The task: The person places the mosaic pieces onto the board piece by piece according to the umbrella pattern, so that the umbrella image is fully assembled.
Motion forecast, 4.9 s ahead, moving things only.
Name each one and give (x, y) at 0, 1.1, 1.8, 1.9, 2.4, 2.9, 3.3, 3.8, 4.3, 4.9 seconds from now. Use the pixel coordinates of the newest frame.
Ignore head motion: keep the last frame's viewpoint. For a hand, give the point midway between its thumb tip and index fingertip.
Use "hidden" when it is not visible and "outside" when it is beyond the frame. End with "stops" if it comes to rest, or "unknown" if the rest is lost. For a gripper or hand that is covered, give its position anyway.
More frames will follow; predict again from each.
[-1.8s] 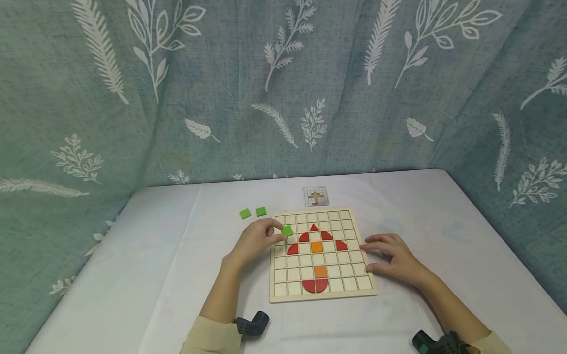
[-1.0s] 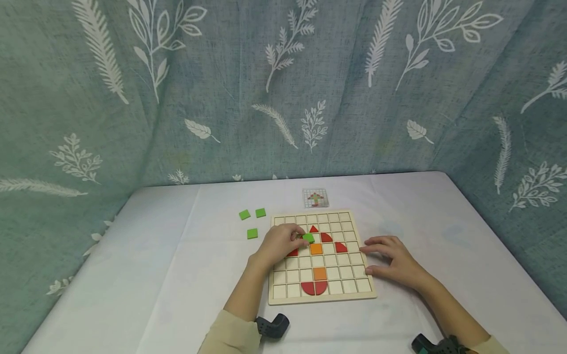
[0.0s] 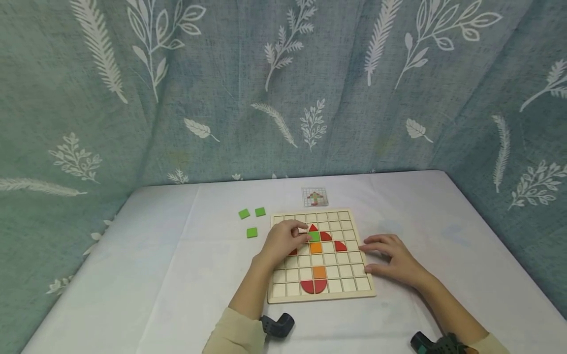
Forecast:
green square mosaic tile: (252, 232) (252, 232) (252, 233) (253, 233) (266, 235) (283, 236) (302, 238) (321, 242) (329, 247) (329, 246)
left hand: (300, 232) (255, 229) (242, 233) (243, 233) (256, 236) (274, 238) (291, 239) (312, 243) (318, 248) (319, 245)

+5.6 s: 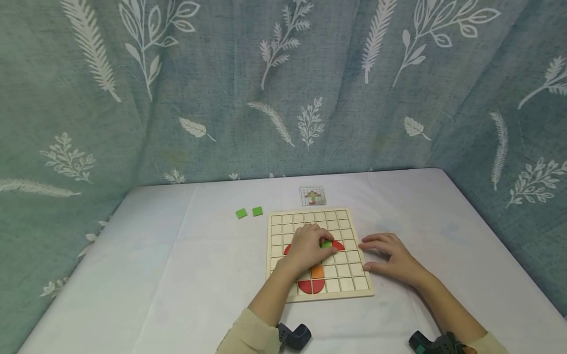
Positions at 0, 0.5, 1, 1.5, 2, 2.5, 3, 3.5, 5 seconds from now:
green square mosaic tile: (241, 213) (241, 213) (241, 213) (241, 213) (241, 213) (241, 213) (241, 218) (245, 224) (294, 241)
left hand: (325, 244) (312, 239) (287, 230) (258, 225) (236, 218) (232, 213) (232, 217) (236, 222) (286, 241)

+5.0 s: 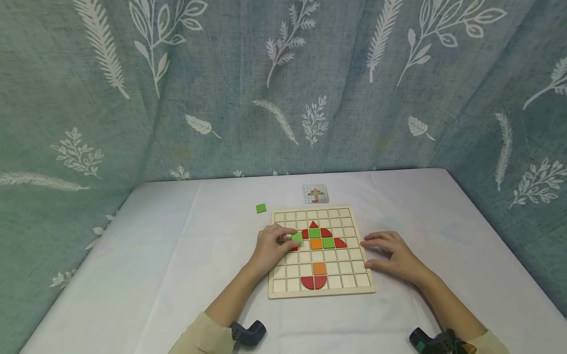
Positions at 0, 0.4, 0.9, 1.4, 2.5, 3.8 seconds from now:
left hand: (289, 238) (295, 242) (294, 244) (285, 230) (250, 206) (254, 217)

